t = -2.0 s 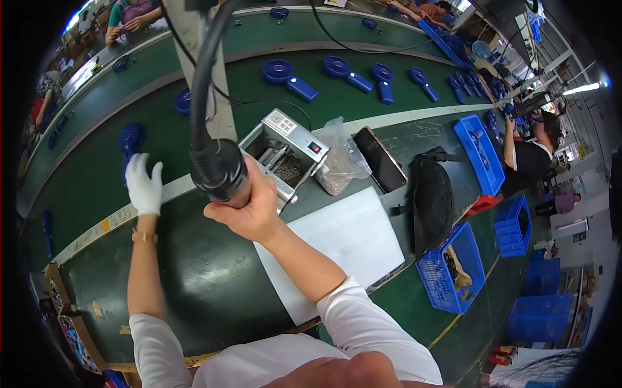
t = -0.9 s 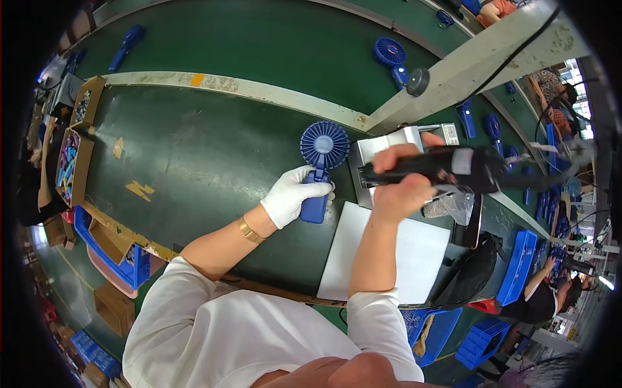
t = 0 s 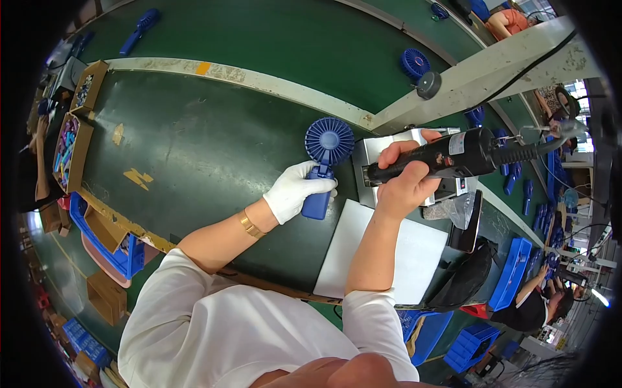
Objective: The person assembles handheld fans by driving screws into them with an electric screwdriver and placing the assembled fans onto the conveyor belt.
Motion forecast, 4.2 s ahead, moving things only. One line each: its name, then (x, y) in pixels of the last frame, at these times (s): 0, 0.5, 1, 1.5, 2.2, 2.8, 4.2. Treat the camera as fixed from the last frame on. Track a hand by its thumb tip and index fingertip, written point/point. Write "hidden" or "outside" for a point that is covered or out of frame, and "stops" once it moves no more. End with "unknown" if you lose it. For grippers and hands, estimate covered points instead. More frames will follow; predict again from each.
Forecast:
black electric screwdriver: (442, 158) (393, 158) (350, 159) (443, 157) (400, 158) (454, 188) (473, 188)
blue handheld fan: (326, 162) (325, 162) (320, 162) (325, 160) (327, 161) (324, 130) (392, 54)

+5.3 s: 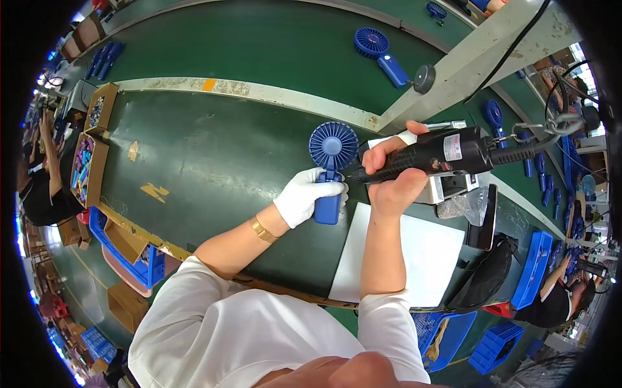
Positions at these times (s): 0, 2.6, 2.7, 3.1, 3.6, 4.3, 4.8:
black electric screwdriver: (432, 155) (442, 166) (458, 165) (462, 144) (472, 150) (471, 140) (467, 130)
blue handheld fan: (330, 168) (325, 154) (327, 142) (471, 104) stops
left hand: (340, 186)/(341, 180) (352, 185)/(347, 171) (353, 171)/(345, 154) (369, 167)/(378, 137) (376, 158)/(377, 138) (360, 172)/(359, 171) (359, 186)/(358, 183)
right hand: (420, 182)/(409, 120) (421, 189)/(410, 130) (437, 188)/(429, 132) (434, 155)/(445, 127) (453, 164)/(456, 129) (445, 154)/(449, 127) (427, 147)/(444, 131)

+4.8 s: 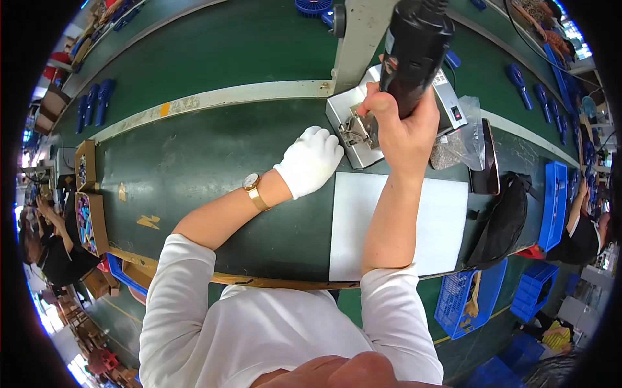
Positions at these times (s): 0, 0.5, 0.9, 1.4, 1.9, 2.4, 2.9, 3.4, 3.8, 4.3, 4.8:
black electric screwdriver: (410, 58) (403, 59) (370, 46) (491, 97) (493, 101) (445, 101) (470, 116) (513, 158) (529, 195) (428, 109) (424, 134)
blue handheld fan: (103, 100) (103, 100) (103, 100) (103, 100) (103, 100) (103, 100) (103, 100) (103, 100) (103, 100) (103, 100) (158, 68)
left hand: (331, 158)/(330, 155) (341, 166)/(339, 165) (316, 165)/(311, 166) (399, 94)/(404, 90) (394, 126)/(391, 111) (334, 102)/(334, 93) (364, 191)/(359, 192) (372, 197)/(371, 190) (415, 107)/(419, 89) (249, 98)/(244, 81) (171, 75)/(161, 72)
right hand: (362, 93)/(387, 69) (355, 92)/(386, 63) (339, 94)/(380, 60) (465, 136)/(454, 86) (478, 138)/(445, 78) (420, 137)/(400, 74) (449, 162)/(426, 74) (515, 218)/(485, 96) (528, 253)/(519, 131) (398, 135)/(420, 68) (389, 175)/(418, 81)

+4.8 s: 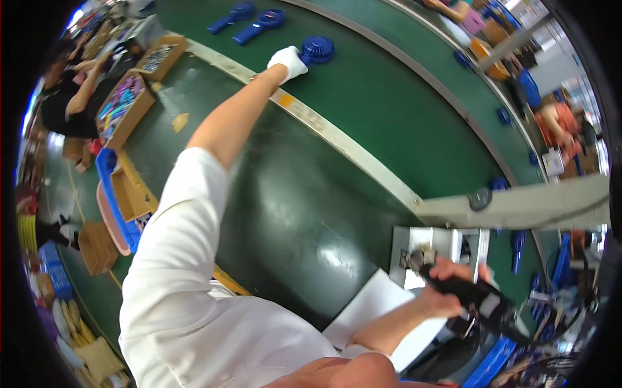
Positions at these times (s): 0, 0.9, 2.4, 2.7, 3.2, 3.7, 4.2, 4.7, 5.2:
black electric screwdriver: (473, 295) (460, 256) (474, 254) (467, 252) (447, 260) (433, 255) (449, 263) (440, 256) (433, 253)
blue handheld fan: (306, 55) (385, 245) (361, 244) (362, 238) (375, 239) stops
left hand: (304, 68)/(296, 55) (372, 250)/(373, 242) (379, 261)/(382, 242) (378, 265)/(375, 247) (372, 264)/(368, 253) (378, 265)/(369, 248) (372, 264)/(366, 252) stops
right hand: (452, 310)/(484, 260) (446, 275)/(447, 221) (465, 251)/(478, 226) (458, 248)/(474, 229) (439, 275)/(447, 221) (412, 264)/(417, 218) (441, 281)/(448, 224) (431, 274)/(436, 220) (418, 267)/(420, 223)

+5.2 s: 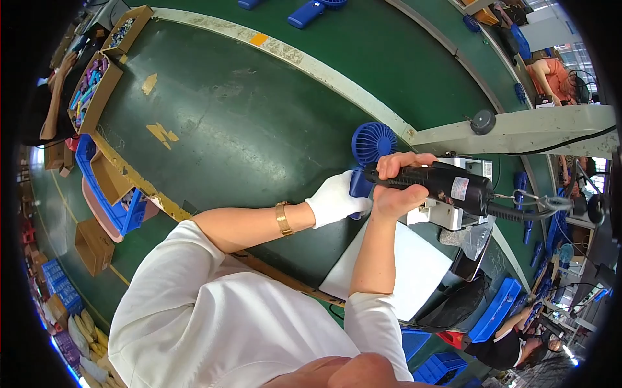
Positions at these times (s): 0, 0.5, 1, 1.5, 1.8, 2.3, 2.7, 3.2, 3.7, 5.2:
black electric screwdriver: (437, 183) (437, 174) (468, 209) (465, 190) (467, 187) (473, 183) (459, 184) (431, 185) (445, 184) (437, 177)
blue handheld fan: (367, 167) (379, 180) (385, 161) (484, 112) stops
blue handheld fan: (251, 3) (251, 3) (251, 3) outside outside (381, 152) (390, 181) (375, 184) (351, 202) (374, 177)
left hand: (367, 203)/(359, 191) (370, 200)/(361, 189) (372, 190)/(369, 174) (305, 6)/(296, 2) (324, 28)/(319, 18) (351, 168)/(354, 156) (365, 185)/(361, 175) (367, 184)/(366, 178) (370, 186)/(366, 181) (373, 203)/(360, 194)
right hand: (423, 199)/(419, 150) (412, 181)/(420, 139) (447, 209)/(469, 168) (420, 181)/(458, 160) (419, 183)/(456, 158) (443, 175)/(462, 157) (448, 203)/(443, 147) (389, 195)/(407, 149) (410, 185)/(437, 155) (412, 188)/(418, 146)

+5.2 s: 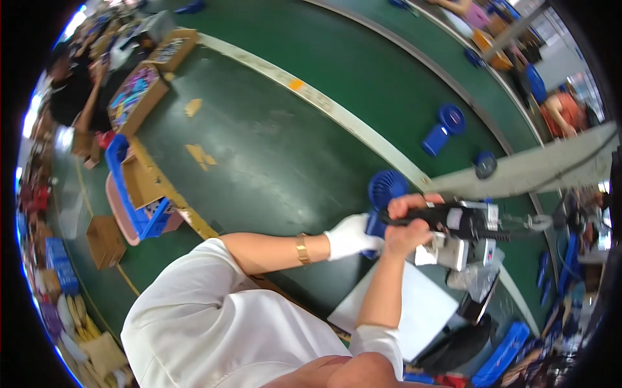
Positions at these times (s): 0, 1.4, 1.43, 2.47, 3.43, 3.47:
black electric screwdriver: (442, 218) (463, 221) stops
blue handheld fan: (382, 210) (411, 64) stops
left hand: (386, 243)/(375, 235) (392, 197)/(399, 187) (392, 197)/(399, 187) (396, 191)/(399, 189) stops
right hand: (419, 227)/(428, 192) (439, 212)/(460, 193) stops

